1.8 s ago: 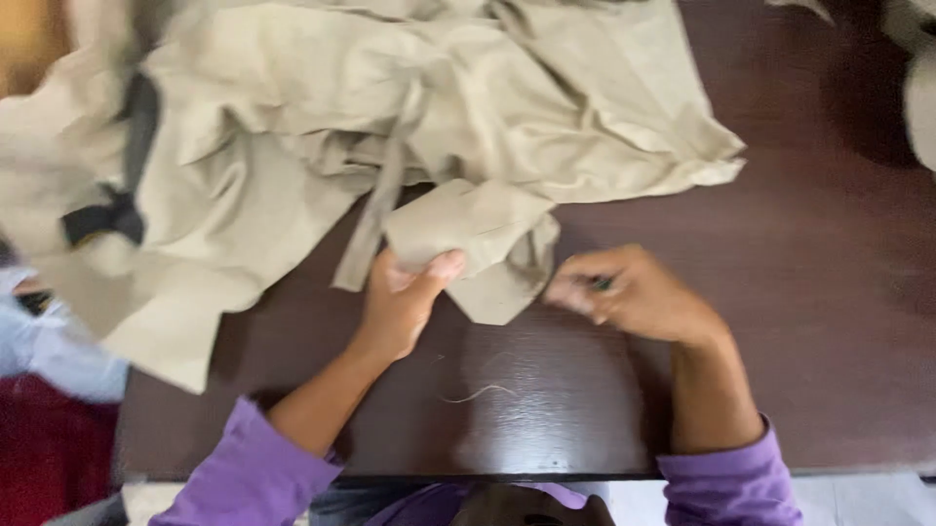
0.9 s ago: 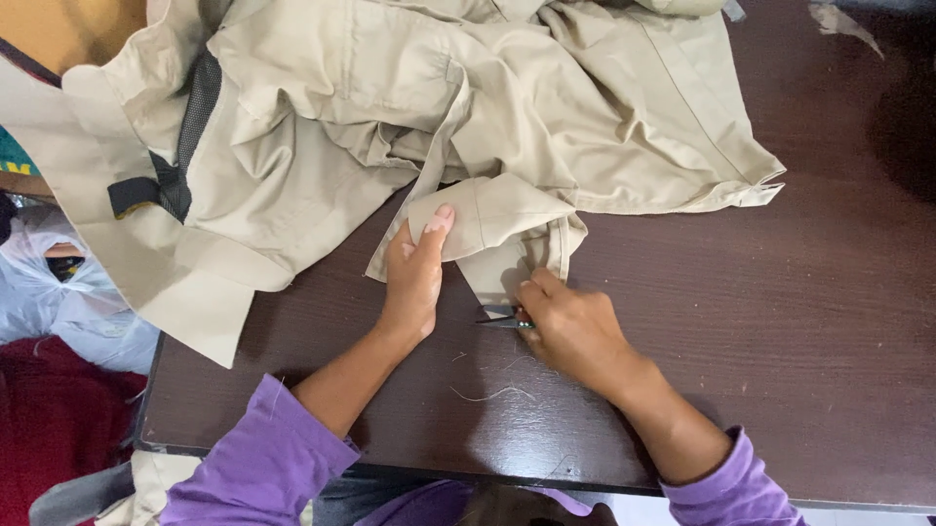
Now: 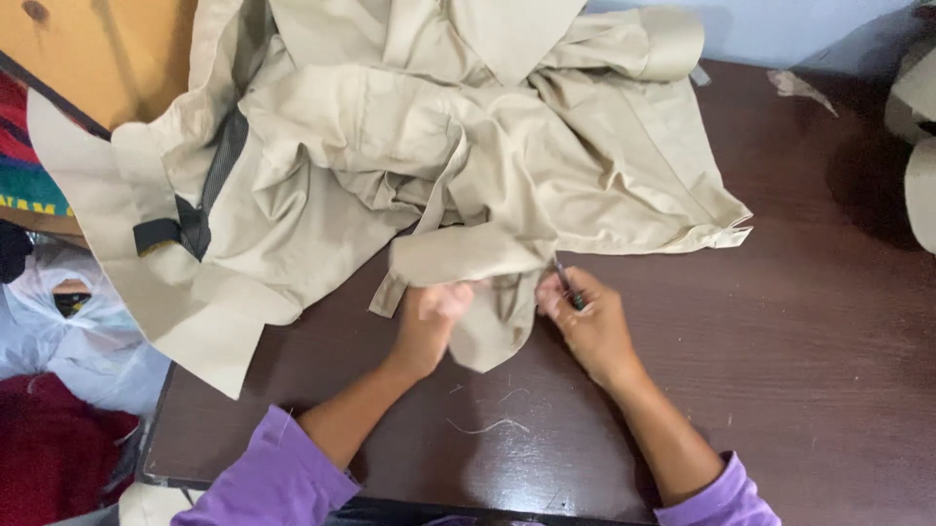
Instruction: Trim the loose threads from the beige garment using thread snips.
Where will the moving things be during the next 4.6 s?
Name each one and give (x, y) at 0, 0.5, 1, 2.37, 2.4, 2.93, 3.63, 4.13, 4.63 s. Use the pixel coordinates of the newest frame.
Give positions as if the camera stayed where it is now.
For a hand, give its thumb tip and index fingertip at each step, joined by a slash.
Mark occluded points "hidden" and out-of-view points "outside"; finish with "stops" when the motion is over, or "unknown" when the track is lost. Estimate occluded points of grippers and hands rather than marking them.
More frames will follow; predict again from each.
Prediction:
beige shirt with dark mesh lining: (409, 161) (412, 161) (412, 157) (407, 173) (408, 171) (409, 164) (399, 158) (404, 165) (421, 191)
thread snips: (570, 288) (583, 281) (620, 278) (573, 289) (575, 288) (565, 397) (573, 307) (585, 311) hidden
left hand: (470, 276)/(470, 252) (484, 279)/(472, 274) (484, 278)/(471, 238) (512, 327)/(513, 276) (511, 319)/(513, 278) (485, 291)/(502, 287) (533, 369)/(531, 324) (529, 395)/(513, 375) (448, 280)/(435, 298)
right hand: (536, 291)/(535, 290) (557, 273)/(548, 284) (583, 276)/(574, 288) (541, 297)/(543, 316) (541, 296)/(544, 316) (537, 422)/(524, 424) (536, 304)/(537, 308) (568, 322)/(566, 302) unknown

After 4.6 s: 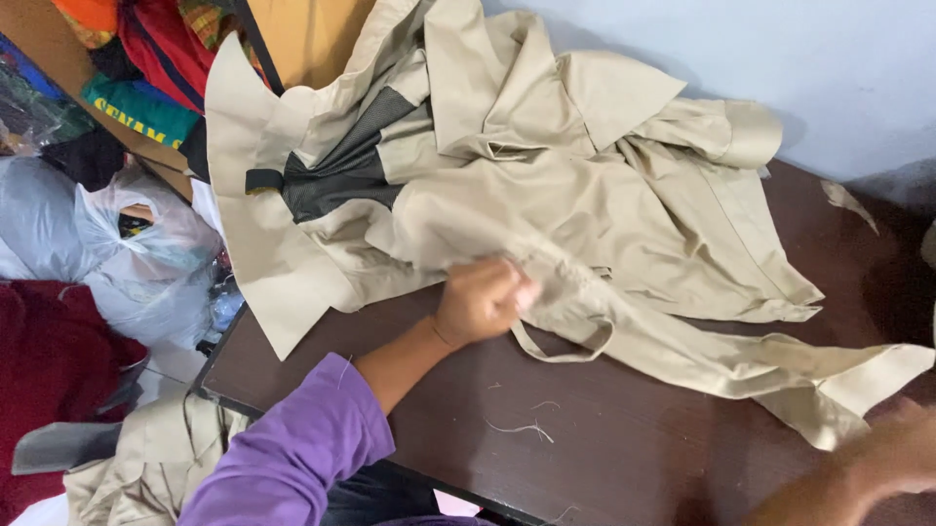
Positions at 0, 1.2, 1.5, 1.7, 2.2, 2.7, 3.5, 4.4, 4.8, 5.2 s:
beige shirt with dark mesh lining: (526, 205) (521, 209) (522, 208) (523, 211) (506, 206) (504, 203) (519, 198) (526, 198) (515, 205) (520, 209)
thread snips: hidden (683, 327) (661, 328) (677, 313) (632, 357) (611, 332) (576, 291) (558, 315) (542, 315) (621, 280)
left hand: (529, 287)/(509, 300) (431, 200)/(451, 179) (432, 195)/(437, 177) (486, 271)/(455, 295) (455, 239)/(438, 250) (446, 227)/(439, 253) (470, 259)/(469, 253) (495, 293)/(490, 291) (495, 293)/(492, 305) (488, 299)/(472, 303)

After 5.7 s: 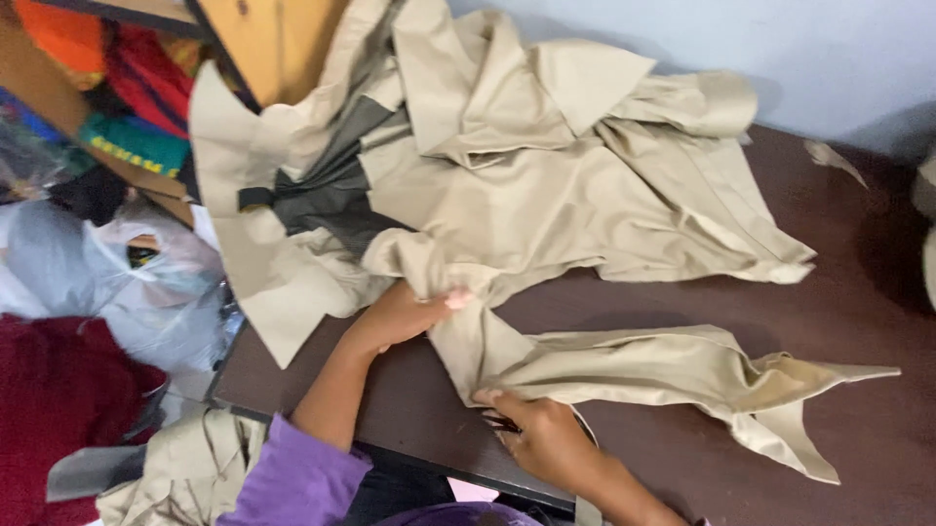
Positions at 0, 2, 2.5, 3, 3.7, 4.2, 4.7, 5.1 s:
beige shirt with dark mesh lining: (497, 212) (617, 132) (593, 215) (620, 235) (593, 252) (598, 246) (599, 250) (612, 253)
thread snips: (500, 421) hidden (902, 435) (808, 406) (654, 359) stops
left hand: (467, 299)/(461, 274) (331, 166)/(340, 140) (394, 190)/(359, 212) (462, 243)/(453, 209) (440, 379)/(362, 310) (425, 368)/(366, 309) (419, 364)/(367, 311) (418, 364)/(370, 309)
right hand: (507, 439)/(477, 395) outside/(925, 335) (840, 447)/(847, 429) (846, 413)/(858, 409) (649, 364)/(656, 329) (653, 371)/(656, 335) (656, 374)/(658, 334) (651, 364)/(660, 337)

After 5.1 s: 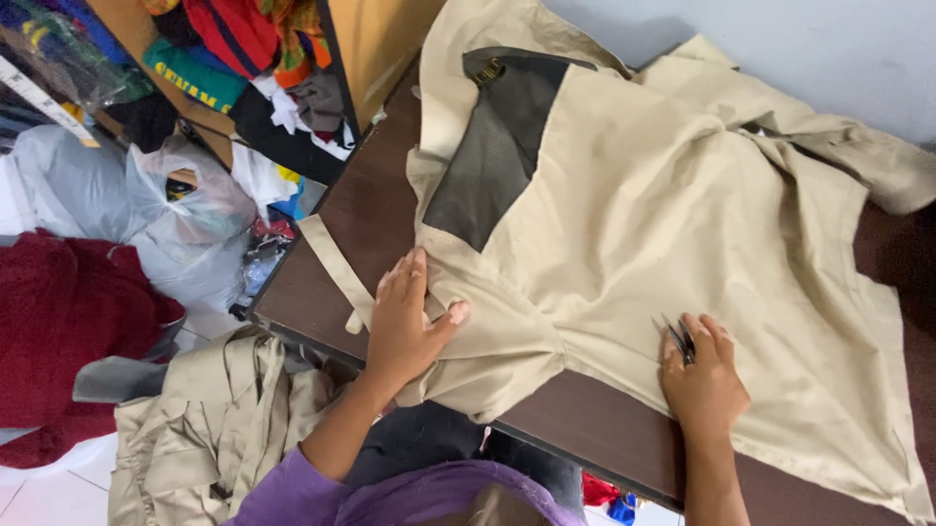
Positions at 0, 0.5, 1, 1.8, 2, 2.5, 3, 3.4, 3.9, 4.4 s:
beige shirt with dark mesh lining: (651, 234) (654, 239) (647, 238) (633, 214) (632, 216) (633, 215) (625, 214) (622, 214) (624, 216) (650, 229)
thread snips: (680, 342) (681, 339) (702, 322) (577, 230) (562, 233) (533, 248) (519, 245) (532, 264) (521, 262) (549, 243)
left hand: (462, 304)/(422, 249) (466, 307)/(424, 251) (491, 275)/(494, 237) (503, 247)/(501, 242) (496, 243)/(493, 240) (500, 232)/(500, 232) (499, 233)/(500, 233) (500, 231)/(500, 236) (504, 229)/(504, 236) (466, 284)/(471, 292)
right hand: (673, 341)/(685, 318) (671, 345)/(685, 318) (676, 303)/(672, 297) (566, 212)/(538, 230) (569, 215)/(538, 223) (524, 247)/(529, 244) (531, 255)/(528, 256) (524, 265)/(518, 253) (515, 262)/(509, 254) (542, 245)/(534, 225)

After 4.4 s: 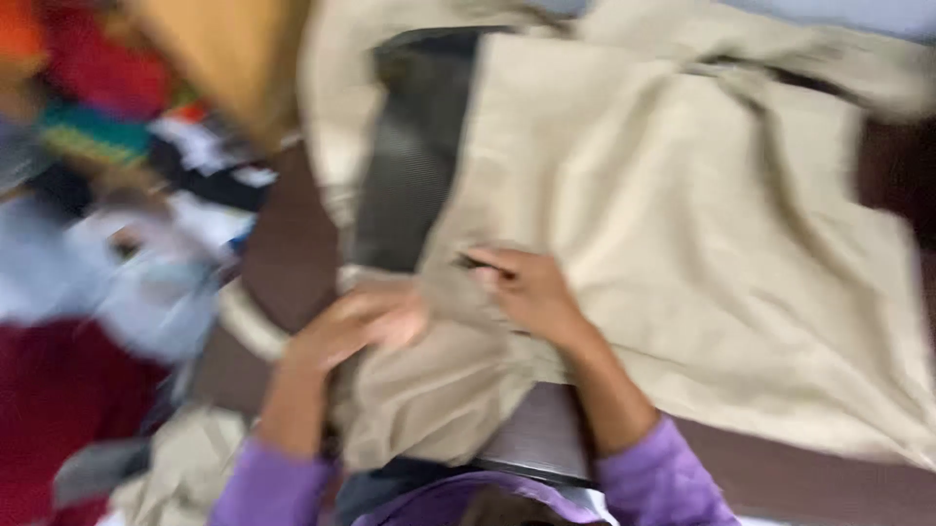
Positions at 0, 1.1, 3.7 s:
beige shirt with dark mesh lining: (600, 219) (586, 226) (585, 188)
left hand: (407, 323)/(418, 326) (502, 209)/(505, 175) (276, 248)/(282, 238)
right hand: (474, 270)/(463, 248) (866, 478)/(865, 453) (935, 386)/(915, 398)

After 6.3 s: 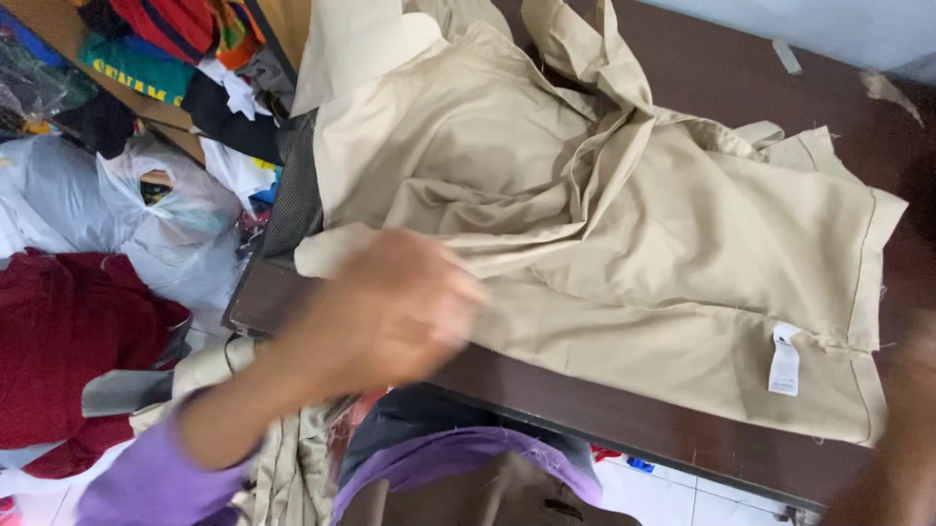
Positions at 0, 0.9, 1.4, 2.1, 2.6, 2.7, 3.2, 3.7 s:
beige shirt with dark mesh lining: (585, 234) (583, 233) (595, 224) (595, 219) (598, 217) (602, 217) (616, 211) (639, 202)
thread snips: hidden (711, 277) (700, 299) (576, 489) (562, 264) (565, 254) (621, 239) (631, 236)
left hand: (448, 303)/(454, 303) (480, 245)/(495, 229) (504, 314)/(509, 283) (501, 343)/(483, 345) (447, 320)/(452, 310) (448, 299)/(451, 282) (494, 391)/(481, 406) (528, 246)/(540, 239)
right hand: (884, 328)/(882, 303) (710, 282)/(719, 264) (683, 290)/(676, 277) (546, 504)/(536, 492) (536, 274)/(529, 274) (538, 262)/(534, 262) (600, 224)/(581, 231) (650, 206)/(602, 227)

